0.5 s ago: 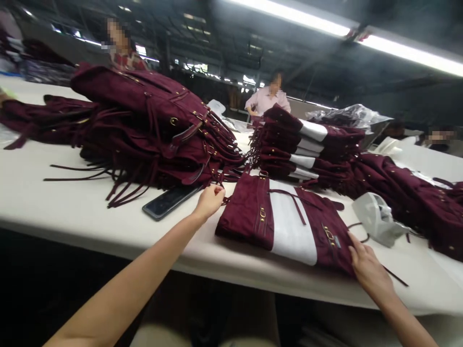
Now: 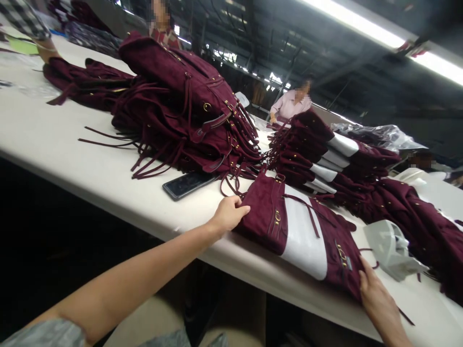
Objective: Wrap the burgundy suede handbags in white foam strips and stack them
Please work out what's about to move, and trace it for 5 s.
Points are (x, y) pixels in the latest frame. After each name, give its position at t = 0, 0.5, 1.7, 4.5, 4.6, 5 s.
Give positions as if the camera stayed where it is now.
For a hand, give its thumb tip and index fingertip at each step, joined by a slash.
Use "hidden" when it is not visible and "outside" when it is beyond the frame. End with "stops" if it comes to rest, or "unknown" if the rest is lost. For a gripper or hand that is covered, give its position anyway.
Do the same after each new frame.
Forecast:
burgundy suede handbag with foam band: (300, 231) (299, 232) hidden (350, 134) stops
burgundy suede handbag: (181, 82) (181, 82) (181, 82) (181, 82) (181, 82) (194, 79)
left hand: (248, 209)/(240, 214) (238, 217)/(235, 224) unknown

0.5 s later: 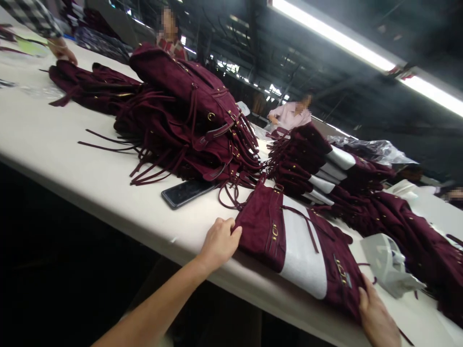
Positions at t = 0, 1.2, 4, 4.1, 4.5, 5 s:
burgundy suede handbag with foam band: (299, 246) hidden (348, 149) stops
burgundy suede handbag: (188, 89) (188, 89) (188, 89) (188, 89) (202, 89) (245, 90)

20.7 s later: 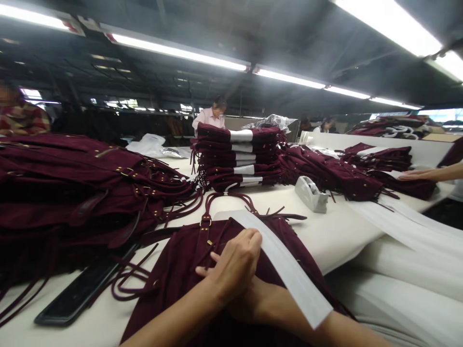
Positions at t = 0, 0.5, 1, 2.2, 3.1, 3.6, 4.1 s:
burgundy suede handbag: hidden hidden (238, 293) (240, 286) (242, 284) (246, 275) (242, 254)
white foam strip: (279, 260) (290, 245) (265, 268) (243, 248) (259, 268) (263, 270) (266, 245)
left hand: (257, 244)/(266, 248) (267, 251)/(274, 252) (241, 275)/(249, 273) (244, 258)/(243, 253) (172, 276)/(159, 264) (175, 281)/(167, 271) unknown

